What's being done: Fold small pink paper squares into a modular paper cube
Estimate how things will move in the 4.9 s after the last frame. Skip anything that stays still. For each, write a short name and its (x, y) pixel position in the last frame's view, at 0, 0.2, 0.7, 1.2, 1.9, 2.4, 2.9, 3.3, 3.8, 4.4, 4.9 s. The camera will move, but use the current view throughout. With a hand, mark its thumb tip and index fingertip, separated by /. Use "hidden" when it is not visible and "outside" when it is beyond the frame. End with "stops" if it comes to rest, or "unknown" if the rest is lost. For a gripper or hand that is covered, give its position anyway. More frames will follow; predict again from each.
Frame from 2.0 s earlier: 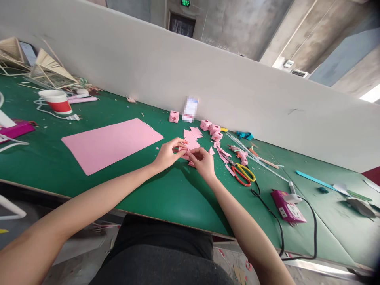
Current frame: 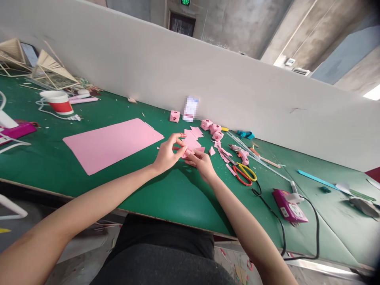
left hand: (186, 147)/(184, 138) (189, 150)/(187, 141) (192, 155)/(195, 145) (193, 154)/(193, 143) (184, 151)/(187, 143) (183, 153)/(188, 146) (185, 152)/(189, 143) (186, 154)/(191, 147) (180, 147)/(182, 140) (183, 151)/(188, 145) (185, 152)/(188, 145)
right hand: (186, 152)/(185, 153) (187, 153)/(187, 154) (191, 151)/(192, 152) (190, 150)/(191, 153) (186, 153)/(184, 155) (186, 156)/(186, 161) (187, 154)/(188, 151) (190, 155)/(189, 158) (201, 151)/(201, 153) (194, 153)/(194, 155) (189, 154)/(190, 156)

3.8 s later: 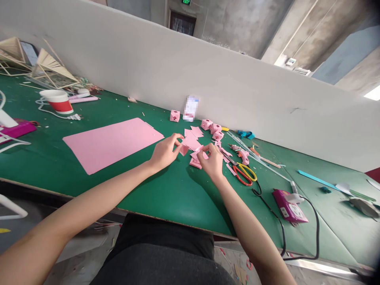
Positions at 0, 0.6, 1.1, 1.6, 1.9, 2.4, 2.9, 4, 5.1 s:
small creased pink paper square: (184, 150) (188, 155) stops
left hand: (180, 146)/(182, 140) (183, 151)/(188, 145) (185, 152)/(188, 145) (175, 144)/(180, 137) (187, 152)/(192, 146) (179, 146)/(184, 138) (187, 150)/(191, 143) (187, 151)/(189, 145) (185, 153)/(189, 143)
right hand: (201, 151)/(201, 153) (194, 153)/(194, 155) (189, 154)/(190, 156) (193, 153)/(196, 157) (191, 153)/(193, 157) (194, 152)/(196, 156) (191, 153)/(190, 155) (194, 153)/(195, 156) (190, 153)/(191, 151)

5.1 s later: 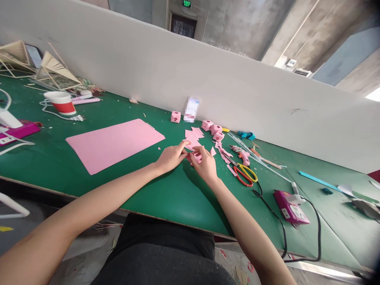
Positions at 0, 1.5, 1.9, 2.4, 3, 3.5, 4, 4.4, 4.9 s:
left hand: (186, 154)/(190, 144) (188, 154)/(191, 147) (188, 154)/(191, 149) (185, 152)/(188, 146) (185, 151)/(188, 145) (187, 155)/(193, 147) (185, 150)/(187, 140) (180, 149)/(184, 142) (189, 155)/(192, 150)
right hand: (191, 154)/(192, 152) (191, 155)/(190, 157) (192, 155)/(192, 157) (195, 154)/(194, 153) (198, 153)/(198, 154) (190, 155)/(191, 159) (195, 153)/(196, 157) (192, 154)/(193, 158) (191, 156)/(191, 159)

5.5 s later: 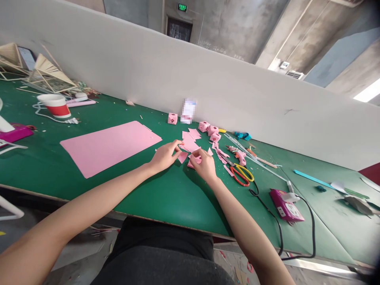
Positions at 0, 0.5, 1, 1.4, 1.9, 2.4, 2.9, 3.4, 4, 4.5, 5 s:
small creased pink paper square: (183, 157) (192, 156) (208, 154) stops
small creased pink paper square: (198, 160) (198, 160) (198, 160) (198, 158) (196, 156) (188, 155) stops
left hand: (181, 152)/(184, 146) (180, 152)/(182, 144) (180, 154)/(182, 150) (182, 155)/(184, 153) (183, 154)/(184, 152) (184, 149)/(182, 146) (186, 148)/(183, 146) (188, 154)/(187, 146) (187, 155)/(186, 147) (185, 151)/(184, 145) (188, 158)/(185, 143)
right hand: (191, 156)/(191, 157) (197, 152)/(196, 154) (213, 151)/(212, 152) (196, 157)/(198, 153) (192, 160)/(194, 150) (185, 161)/(186, 147) (188, 160)/(186, 148) (189, 159)/(185, 149) (190, 160)/(183, 148) (186, 160)/(183, 149) (189, 155)/(189, 152)

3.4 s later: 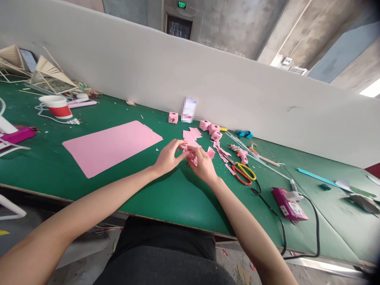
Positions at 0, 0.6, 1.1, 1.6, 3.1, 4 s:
left hand: (189, 153)/(187, 145) (188, 154)/(187, 146) (186, 151)/(184, 145) (189, 157)/(186, 143) (182, 145)/(183, 142) (189, 157)/(190, 147)

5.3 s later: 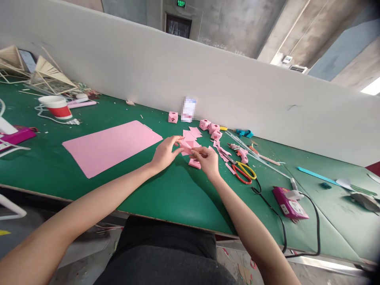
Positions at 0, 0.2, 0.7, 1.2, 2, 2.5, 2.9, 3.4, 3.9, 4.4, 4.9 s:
left hand: (184, 148)/(183, 140) (184, 146)/(183, 140) (180, 143)/(176, 138) (178, 142)/(174, 139) (182, 143)/(178, 141) (186, 145)/(183, 142) (188, 148)/(186, 145) (189, 149)/(187, 145) (184, 145)/(180, 135) (188, 155)/(185, 142) (185, 150)/(183, 139)

